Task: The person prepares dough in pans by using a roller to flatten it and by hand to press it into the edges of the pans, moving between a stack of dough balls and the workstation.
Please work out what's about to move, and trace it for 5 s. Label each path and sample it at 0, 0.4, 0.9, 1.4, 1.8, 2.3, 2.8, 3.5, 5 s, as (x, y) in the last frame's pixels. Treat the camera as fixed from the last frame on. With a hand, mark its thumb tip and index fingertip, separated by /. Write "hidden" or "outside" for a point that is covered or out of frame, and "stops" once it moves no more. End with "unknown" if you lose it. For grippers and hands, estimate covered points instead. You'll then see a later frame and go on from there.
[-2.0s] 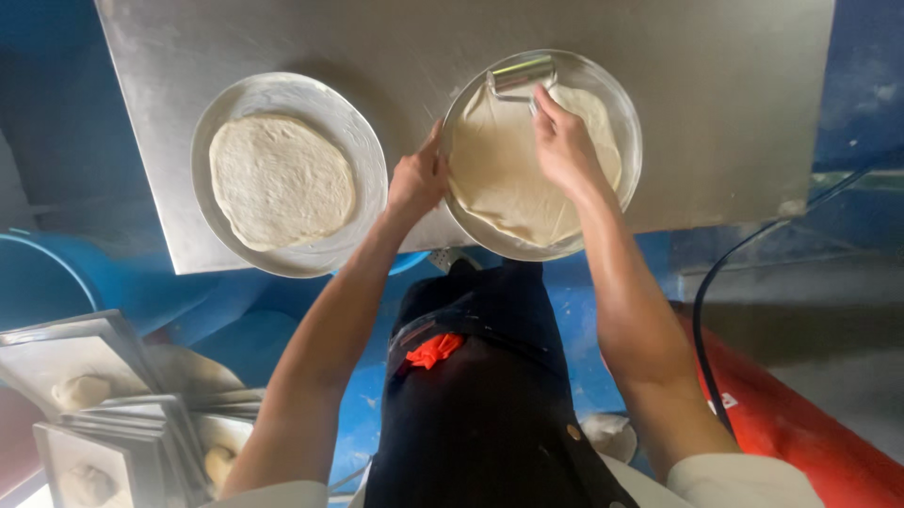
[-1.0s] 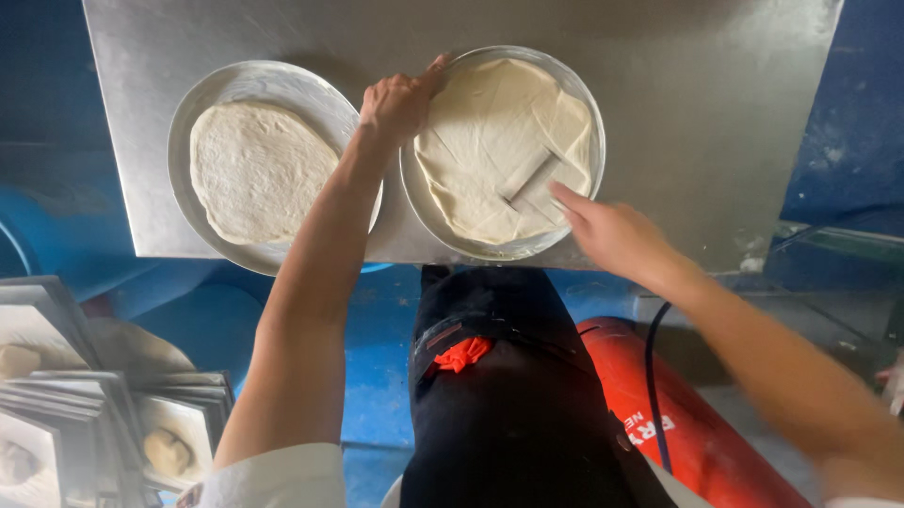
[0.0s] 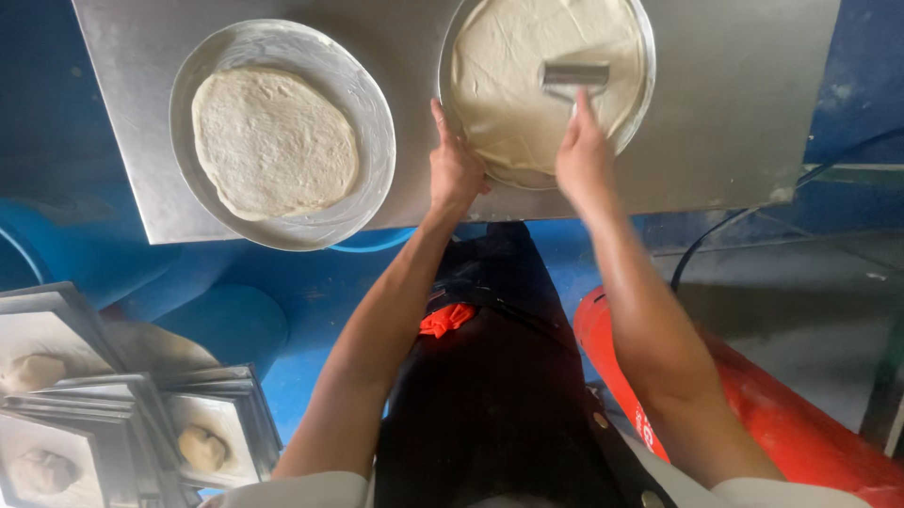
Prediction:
small steel dough roller: (576, 80) (617, 56) (551, 79) (473, 62) (568, 80) (538, 131) (478, 151) (474, 75) (536, 150)
round metal pan with dough: (545, 78) (557, 73) (564, 29) (514, 52) outside outside stops
round metal pan with dough: (282, 135) (282, 135) (282, 135) (282, 135) (282, 135) (335, 142) (477, 105) (493, 129) (466, 123)
left hand: (475, 150)/(430, 102) (470, 157)/(428, 116) (476, 153)/(431, 116) (459, 162)/(421, 129) (424, 63)/(397, 33) (283, 178)/(296, 173) (427, 170)/(391, 133) (416, 150)/(402, 105) (377, 136)/(373, 90)
right hand: (571, 132)/(582, 96) (614, 94)/(626, 65) (555, 125)/(559, 87) (502, 108)/(492, 73) (596, 119)/(586, 86) (567, 176)/(560, 141) (502, 191)/(494, 156) (486, 103)/(483, 69) (556, 186)/(552, 154)

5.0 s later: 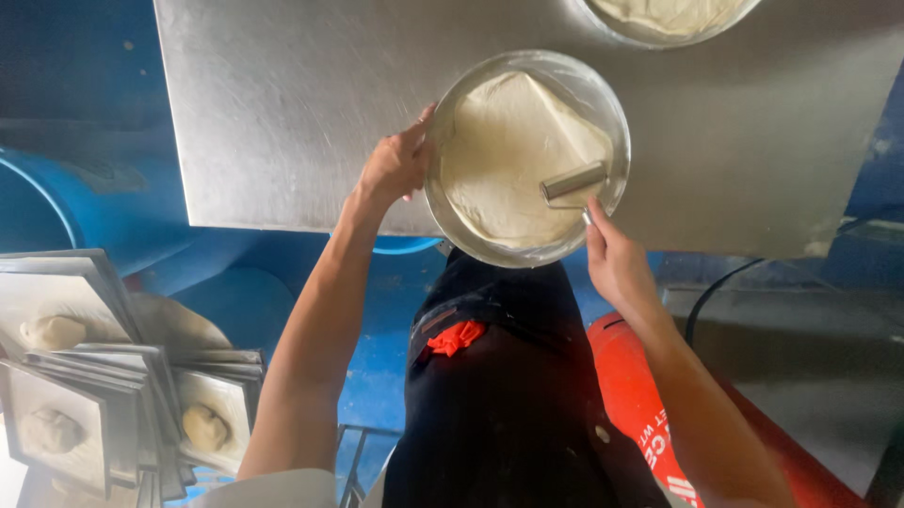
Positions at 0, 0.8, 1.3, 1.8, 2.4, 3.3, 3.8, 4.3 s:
small steel dough roller: (575, 188) (519, 72) (522, 91) (482, 179) (551, 96) (574, 187) (541, 214) (542, 221)
round metal pan with dough: (525, 158) (502, 156) (518, 167) (438, 225) (517, 168) (534, 135) (538, 120) (536, 129)
left hand: (425, 148)/(429, 104) (411, 185)/(391, 135) (422, 184)/(416, 139) (364, 225)/(358, 187) (418, 179)/(418, 138) (444, 186)/(422, 154) (458, 192)/(421, 157) (452, 193)/(419, 156)
right hand: (588, 225)/(590, 194) (541, 122)/(541, 88) (539, 136)/(538, 103) (503, 212)/(499, 176) (565, 139)/(565, 102) (596, 211)/(590, 180) (558, 238)/(555, 210) (564, 247)/(560, 212)

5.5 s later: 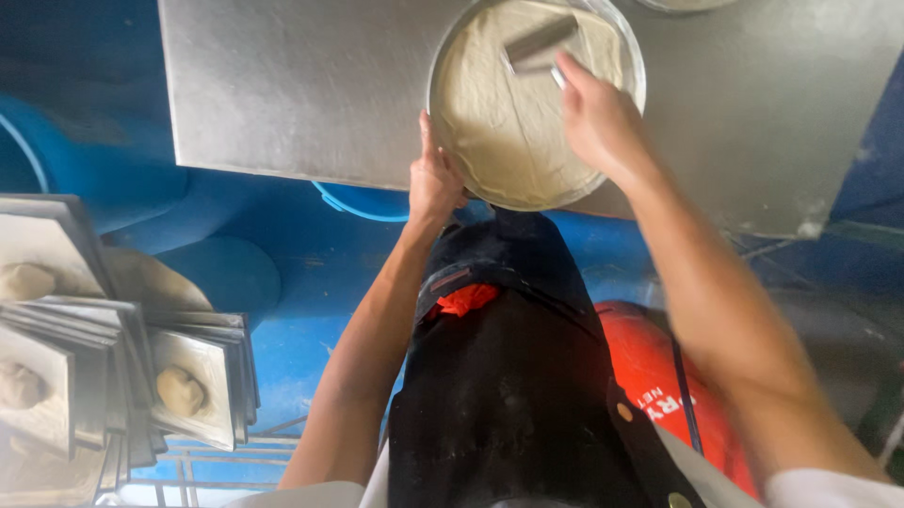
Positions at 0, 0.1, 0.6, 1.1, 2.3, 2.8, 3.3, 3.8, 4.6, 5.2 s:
small steel dough roller: (542, 47) (522, 40) (515, 84) (487, 122) (510, 66) (541, 109) outside outside hidden hidden
round metal pan with dough: (537, 99) (538, 100) (511, 90) (495, 76) (441, 94) (414, 94) outside outside stops
left hand: (446, 153)/(418, 110) (448, 156)/(415, 114) (445, 156)/(409, 113) (449, 166)/(404, 122) (402, 198)/(356, 164) (344, 182)/(326, 154) outside (452, 175)/(427, 170) (597, 422)/(589, 416) outside/(644, 506)
right hand: (568, 90)/(561, 59) (531, 78)/(531, 40) (528, 130)/(529, 93) (495, 165)/(501, 126) (526, 104)/(518, 69) (592, 119)/(565, 100) (766, 45)/(734, 68) outside (698, 236)/(684, 221) (546, 489)/(527, 481)

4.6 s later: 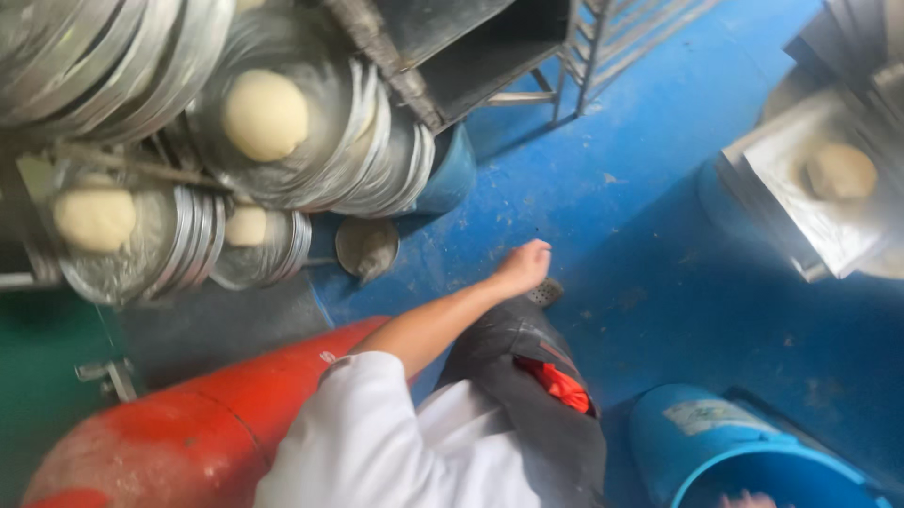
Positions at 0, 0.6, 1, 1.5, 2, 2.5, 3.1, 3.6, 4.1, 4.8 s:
small round metal pan with dough: (275, 106) (275, 106) (458, 108) (462, 166) (501, 172) (832, 376) outside outside outside outside
stack of round dough pans: (302, 124) (453, 141) (462, 133) (462, 121) (508, 136) (870, 358) outside outside outside outside
left hand: (546, 251)/(548, 246) (430, 261)/(438, 256) (380, 172)/(391, 169) (386, 118)/(404, 119) (408, 120)/(432, 117) (813, 206)/(840, 204) outside outside outside (868, 500)/outside
right hand: (749, 438)/(762, 432) (493, 177)/(498, 161) (497, 191)/(507, 162) (509, 197)/(517, 183) (562, 228)/(561, 213) (826, 437)/(831, 403) outside outside outside outside

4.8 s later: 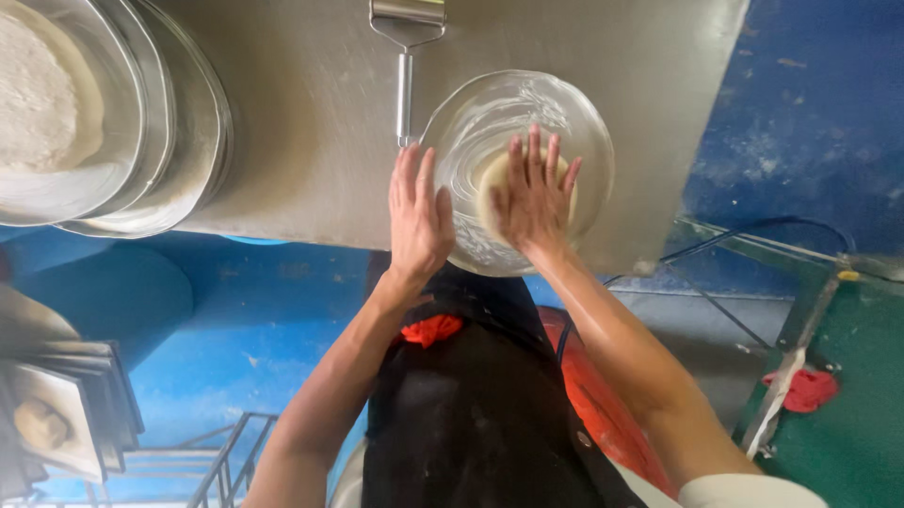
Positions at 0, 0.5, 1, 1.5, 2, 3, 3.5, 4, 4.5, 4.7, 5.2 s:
small steel dough roller: (407, 28) (407, 28) (407, 28) (420, 96) (429, 49) (609, 186) (582, 157) (607, 134) (626, 128) (643, 161) (636, 201)
small round metal pan with dough: (516, 172) (516, 172) (516, 172) (516, 172) (516, 172) (516, 172) (572, 179) (580, 174) (583, 188) (590, 191) (592, 189)
left hand: (443, 193)/(428, 153) (519, 221)/(516, 175) (502, 207)/(505, 163) (421, 152)/(419, 127) (390, 100)/(375, 77) (487, 152)/(482, 149) (474, 136)/(496, 95) (484, 135)/(504, 91) (478, 141)/(494, 108) (470, 189)/(470, 127) (473, 200)/(460, 145)
right hand: (494, 186)/(519, 135) (532, 204)/(548, 150) (502, 181)/(513, 157) (499, 222)/(512, 175) (487, 179)/(487, 178) (581, 210)/(603, 176) (555, 197)/(566, 162) (567, 183)/(577, 154) (575, 165)/(589, 133) (589, 202)/(596, 171) (572, 233)/(581, 205)

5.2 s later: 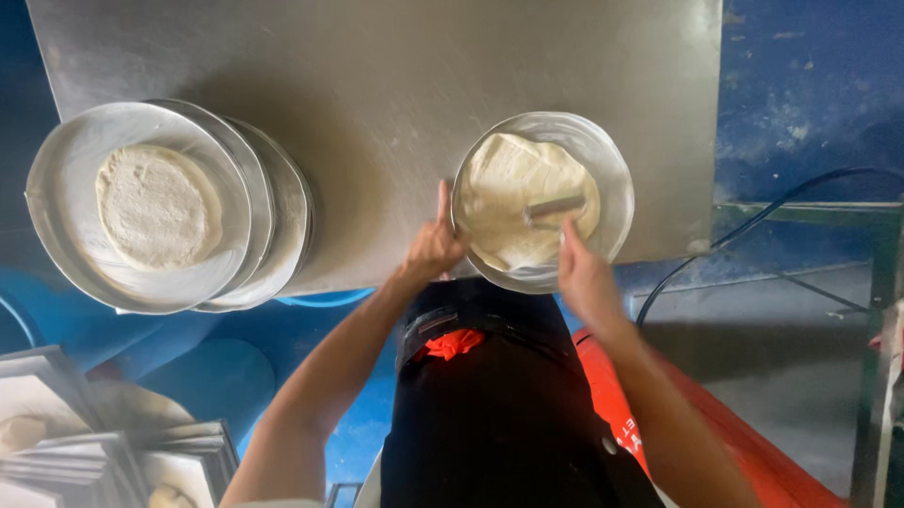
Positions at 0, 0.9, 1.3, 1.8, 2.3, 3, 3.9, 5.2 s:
small steel dough roller: (557, 212) (574, 200) (575, 132) (555, 127) (492, 169) (514, 232) (458, 170) (468, 218)
small round metal pan with dough: (542, 202) (583, 215) (574, 189) (565, 190) (524, 211) (392, 207) (323, 266) (326, 230)
left hand: (461, 229)/(438, 180) (470, 222)/(451, 177) (476, 253)/(436, 209) (453, 192)/(447, 164) (417, 167)/(420, 140) (371, 123)/(378, 97) (368, 257)/(343, 216) (363, 228)/(350, 200)
right hand: (561, 242)/(564, 213) (576, 235)/(583, 204) (583, 178)/(586, 148) (564, 165)/(567, 137) (525, 195)/(508, 169) (544, 268)/(526, 230) (499, 196)/(474, 164) (489, 253)/(475, 213)

